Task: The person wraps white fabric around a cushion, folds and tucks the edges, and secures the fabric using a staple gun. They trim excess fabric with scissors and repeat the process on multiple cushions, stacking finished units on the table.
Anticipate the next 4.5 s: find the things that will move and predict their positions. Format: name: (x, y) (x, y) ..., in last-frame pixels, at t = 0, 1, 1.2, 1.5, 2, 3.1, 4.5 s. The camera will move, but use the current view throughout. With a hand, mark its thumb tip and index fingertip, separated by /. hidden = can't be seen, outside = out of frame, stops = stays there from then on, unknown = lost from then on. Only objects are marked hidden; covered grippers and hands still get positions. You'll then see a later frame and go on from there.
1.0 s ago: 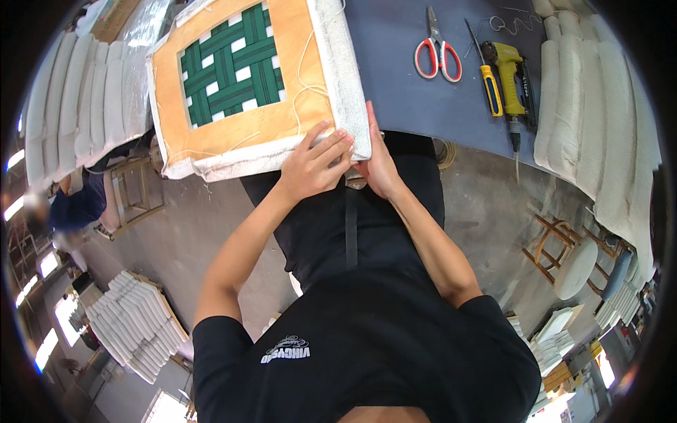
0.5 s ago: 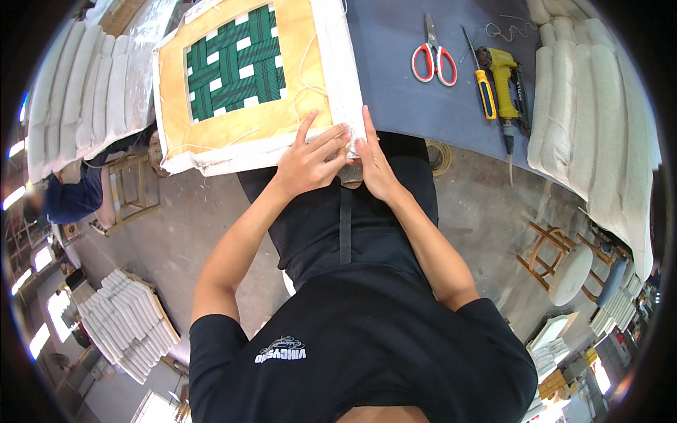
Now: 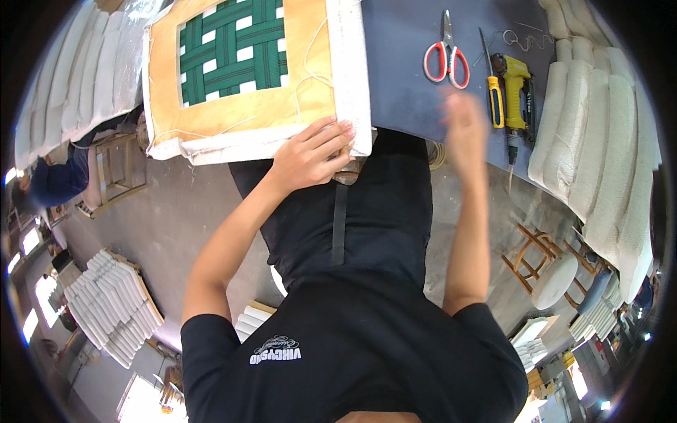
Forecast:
white cushion with wooden frame and green webbing: (250, 61) (259, 80) (258, 81) (258, 85) (259, 82) (260, 94) (261, 57)
yellow pneumatic staple gun: (514, 86) (416, 123) (408, 114) (404, 123) (403, 132) (399, 165) (529, 57)
left hand: (342, 154)/(343, 150) (355, 149)/(355, 147) (358, 151)/(355, 149) (356, 151)/(355, 148) (355, 153)/(354, 149) (354, 158)/(357, 150) (368, 132)/(367, 121)
right hand: (452, 99)/(447, 91) (423, 144)/(390, 106) (416, 137)/(383, 103) (414, 143)/(378, 108) (414, 151)/(378, 115) (413, 184)/(377, 140) (498, 57)/(512, 40)

